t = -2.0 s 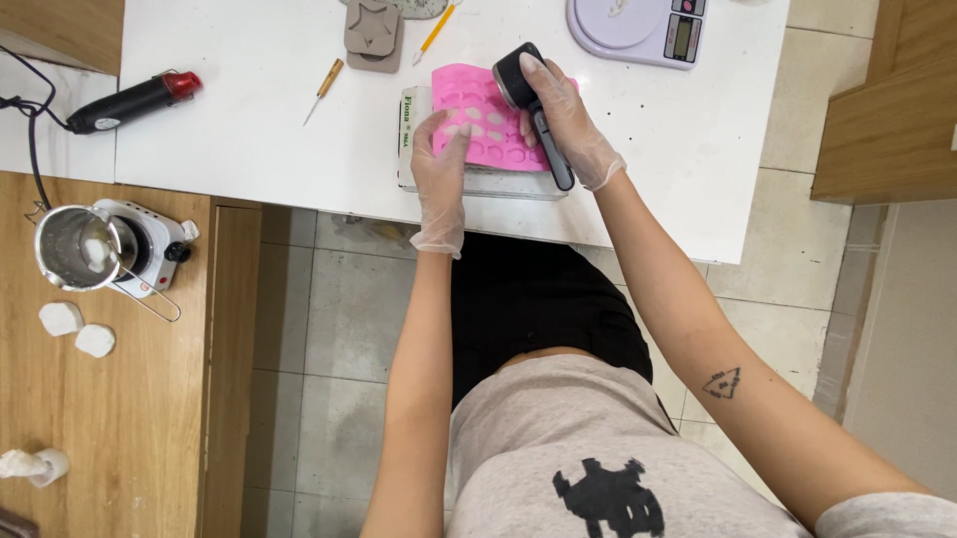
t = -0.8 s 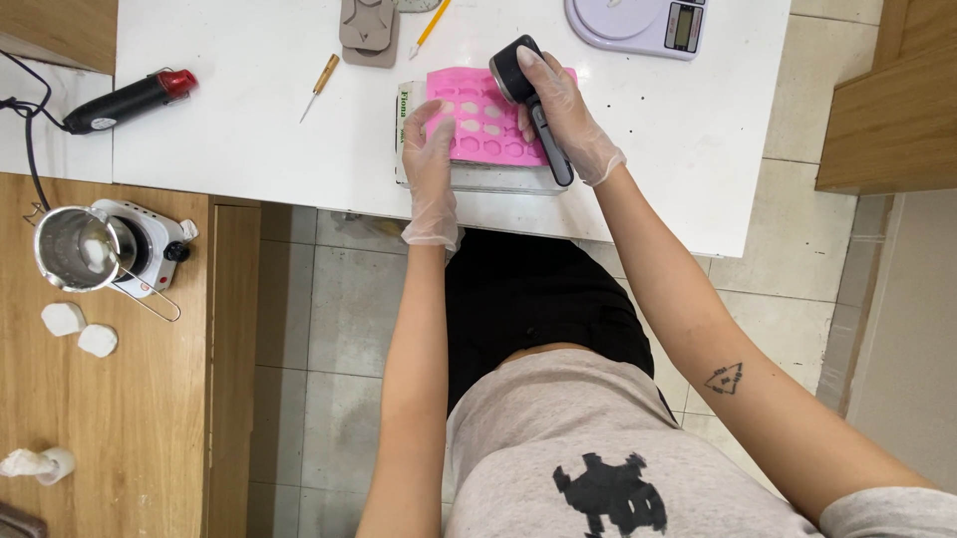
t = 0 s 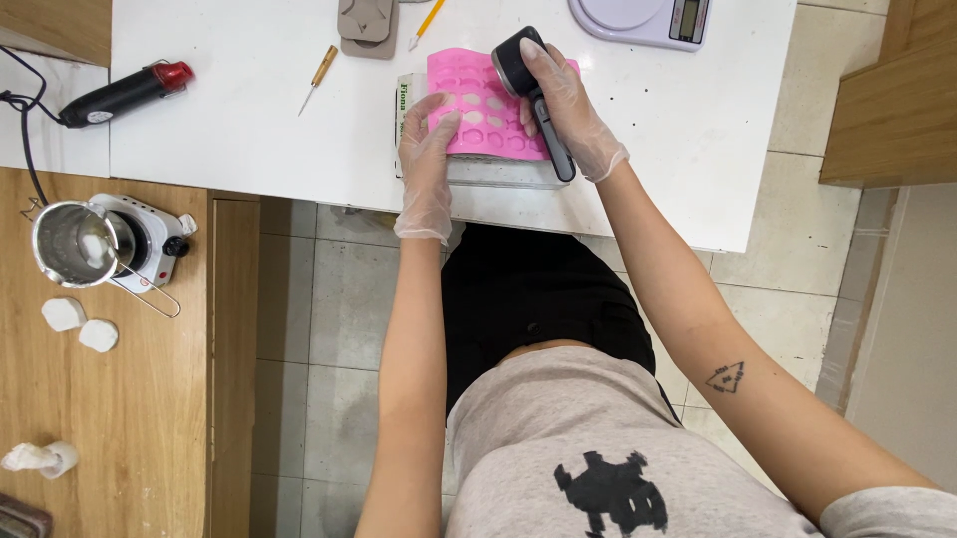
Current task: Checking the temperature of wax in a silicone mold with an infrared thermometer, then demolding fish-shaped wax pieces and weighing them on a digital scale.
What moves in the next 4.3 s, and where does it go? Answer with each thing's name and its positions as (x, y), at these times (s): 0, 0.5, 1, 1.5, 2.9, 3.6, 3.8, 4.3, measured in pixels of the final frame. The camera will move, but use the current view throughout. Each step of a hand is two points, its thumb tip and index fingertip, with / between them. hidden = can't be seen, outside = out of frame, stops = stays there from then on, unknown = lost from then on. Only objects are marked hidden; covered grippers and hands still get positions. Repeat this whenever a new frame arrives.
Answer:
black handheld infrared thermometer: (537, 100) (535, 102) (536, 103) (537, 106) (550, 117) (537, 109) (538, 106) (543, 99)
left hand: (456, 116)/(443, 96) (456, 116)/(449, 98) (455, 114)/(453, 104) (452, 113)/(454, 106) (78, 244)/(77, 236) (114, 249)/(119, 239) (118, 251)/(121, 240) (113, 250)/(112, 246)
right hand: (527, 45)/(515, 69) (527, 46)/(512, 71) (527, 49)/(514, 71) (529, 50)/(516, 70) (535, 58)/(520, 89) (521, 52)/(510, 81) (519, 49)/(512, 80) (525, 40)/(517, 72)

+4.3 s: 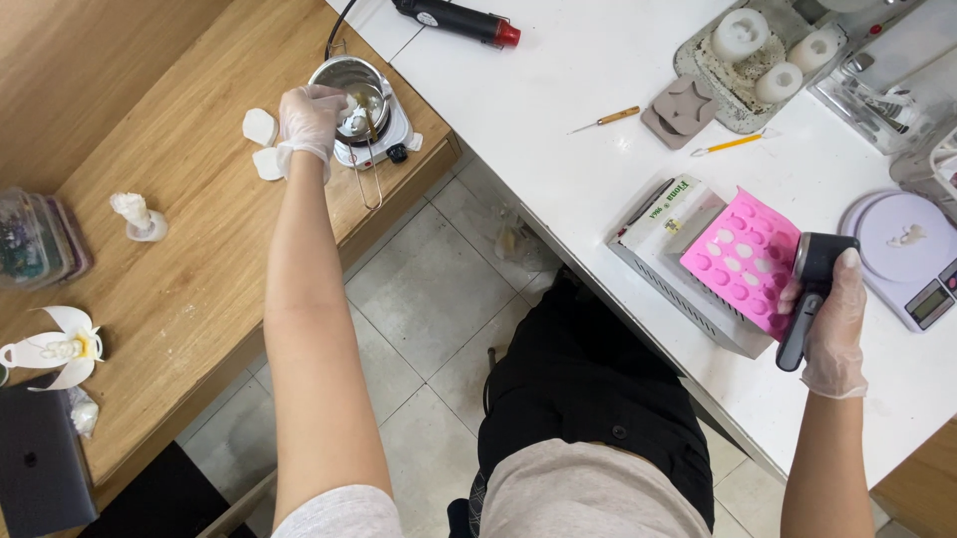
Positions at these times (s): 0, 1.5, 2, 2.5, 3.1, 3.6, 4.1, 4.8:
black handheld infrared thermometer: (813, 294) (811, 294) (823, 283) (826, 286) (821, 282) (828, 275) stops
left hand: (344, 101)/(343, 95) (338, 100)/(330, 100) (507, 159)/(460, 160) (848, 334)/(781, 271) (738, 204)/(717, 205) (729, 222)/(720, 221) stops
right hand: (856, 251)/(799, 254) (852, 250)/(799, 261) (863, 240)/(812, 244) (870, 252)/(817, 253) (858, 256)/(814, 249) (867, 255)/(816, 251) (867, 256)/(815, 255) (871, 257)/(819, 244)

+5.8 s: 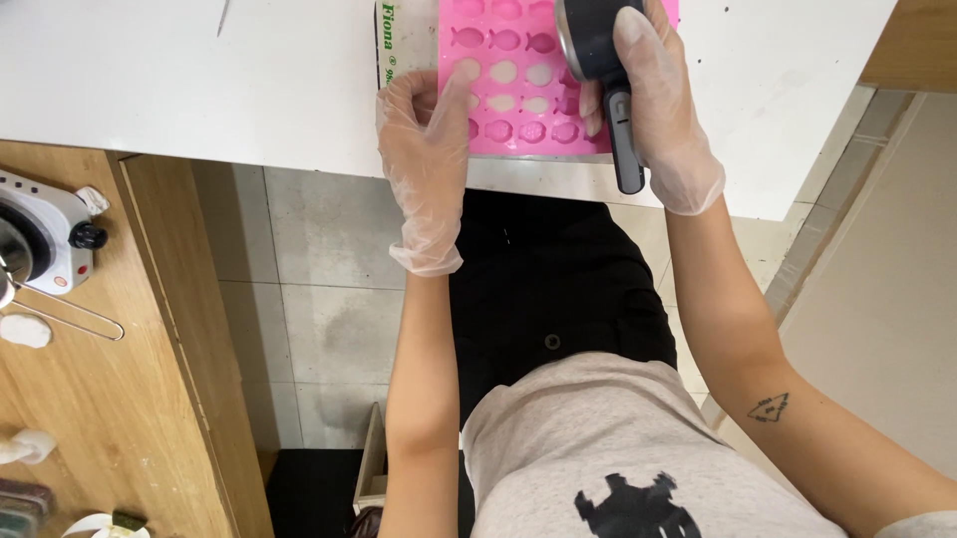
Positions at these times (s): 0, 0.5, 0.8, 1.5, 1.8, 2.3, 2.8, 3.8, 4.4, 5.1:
pink silicone fish mold: (553, 63) (553, 63) (550, 60) (542, 49) (542, 49) (543, 55) (546, 56) (544, 45) (547, 50) (571, 38)
black handheld infrared thermometer: (612, 78) (609, 84) (609, 81) (610, 85) (613, 90) (615, 89) (618, 95) stops
left hand: (467, 69)/(448, 78) (462, 79)/(449, 82) (433, 82)/(438, 66) (439, 80)/(434, 62) (439, 76)/(434, 62) (461, 58)/(432, 62) (466, 67)/(431, 70) (425, 66)/(417, 51) (438, 70)/(422, 52) (422, 78)/(430, 64)
right hand: (634, 21)/(593, 32) (626, 16)/(588, 1) (625, 11)/(584, 10) (627, 11)/(580, 8) (631, 17)/(581, 10) (632, 19)/(584, 10) (638, 23)/(584, 16) (642, 20)/(587, 25) (638, 16)/(589, 19) (634, 17)/(594, 34)

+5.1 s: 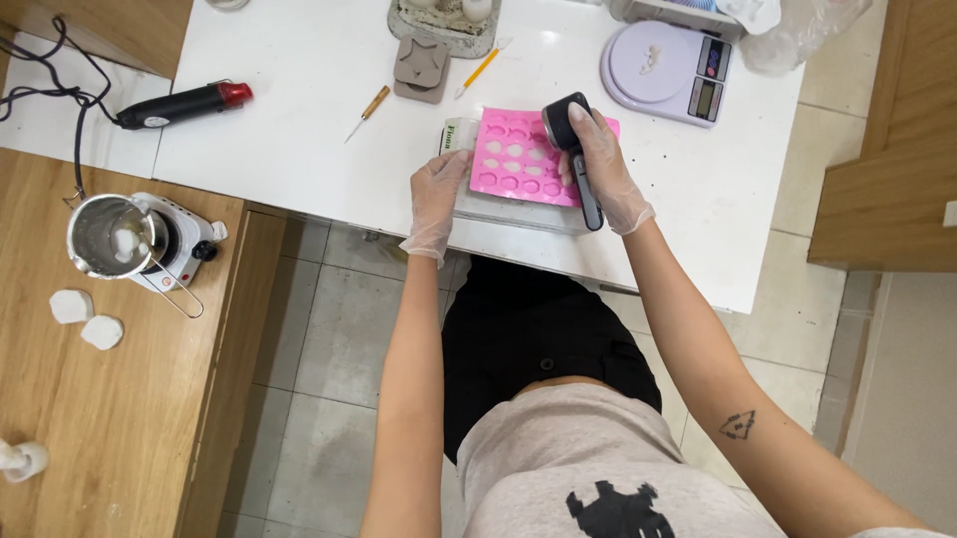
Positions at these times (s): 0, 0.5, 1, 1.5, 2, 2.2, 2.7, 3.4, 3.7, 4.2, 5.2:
black handheld infrared thermometer: (576, 157) (588, 165) (588, 171) (585, 163) (592, 148) (597, 145) (610, 132) (604, 134) (595, 142) (590, 149) (596, 160)
left hand: (464, 154)/(469, 155) (272, 248)/(291, 244) (111, 231)/(112, 226) (131, 232)/(126, 235) (409, 150)/(383, 159) (515, 139)/(486, 109) (580, 163)/(556, 114) (574, 194)/(555, 140) (580, 202)/(553, 142) (575, 202)/(543, 139) (561, 206)/(519, 141)
right hand: (574, 105)/(561, 130) (584, 111)/(566, 142) (583, 116)/(565, 141) (578, 107)/(565, 137) (591, 92)/(577, 125) (601, 91)/(579, 120) (623, 81)/(592, 107) (612, 83)/(583, 109) (604, 88)/(580, 117) (595, 95)/(575, 118) (599, 107)/(583, 133)

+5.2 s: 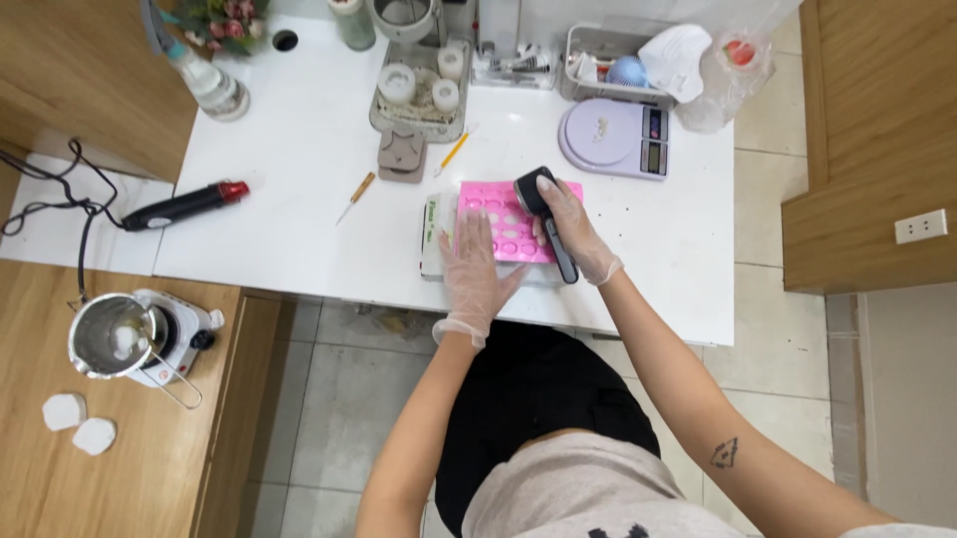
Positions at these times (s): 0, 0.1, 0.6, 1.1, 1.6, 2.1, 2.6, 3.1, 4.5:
black handheld infrared thermometer: (547, 221) (547, 219) (552, 223) (554, 223) (547, 223) (541, 225) (534, 229) (540, 230) (577, 230)
left hand: (526, 264)/(481, 212) (522, 266)/(480, 217) (531, 275)/(490, 225) (538, 279)/(513, 227) (550, 280)/(523, 229) (535, 281)/(506, 228) (531, 277)/(501, 223) (523, 275)/(488, 225) (569, 242)/(606, 244)
right hand: (541, 178)/(534, 199) (542, 176)/(532, 199) (545, 181)/(533, 199) (548, 184)/(535, 196) (541, 184)/(532, 202) (535, 184)/(523, 203) (516, 198)/(515, 196) (530, 191)/(518, 201) (591, 175)/(557, 207)

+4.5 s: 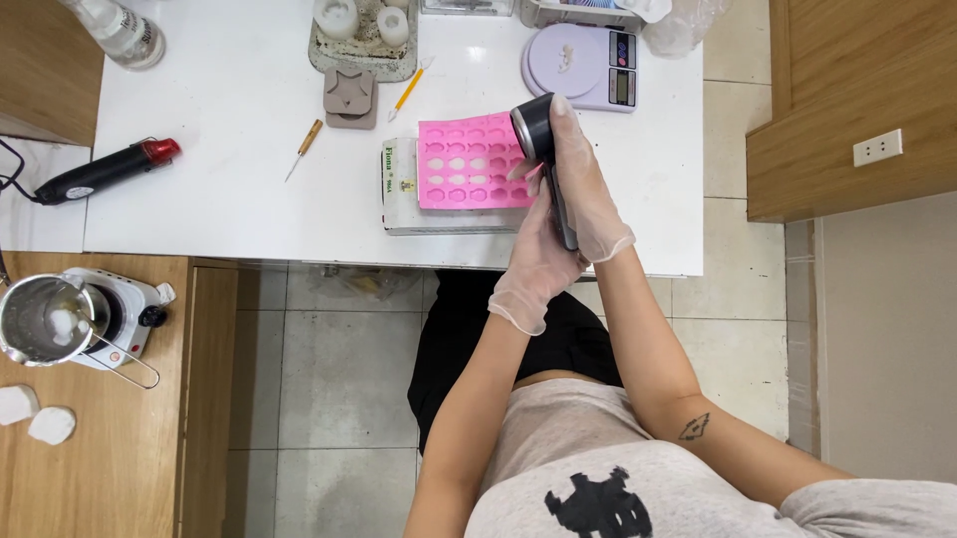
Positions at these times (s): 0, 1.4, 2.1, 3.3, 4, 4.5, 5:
pink silicone fish mold: (481, 161) (481, 161) (481, 161) (481, 161) (481, 161) (481, 161) (465, 181)
black handheld infrared thermometer: (547, 166) (572, 166) (583, 177) (613, 210) (597, 225) stops
left hand: (540, 180)/(580, 180) (564, 186)/(585, 184) (572, 204)/(595, 217) (571, 337)/(507, 326) (561, 333)/(483, 284) (416, 191)/(392, 203) (430, 191)/(428, 184)
right hand: (561, 99)/(525, 140) (605, 89)/(550, 144) (606, 113)/(559, 150) (600, 212)/(623, 185) (549, 150)/(576, 129) (445, 200)/(445, 165) (441, 210)/(439, 170)

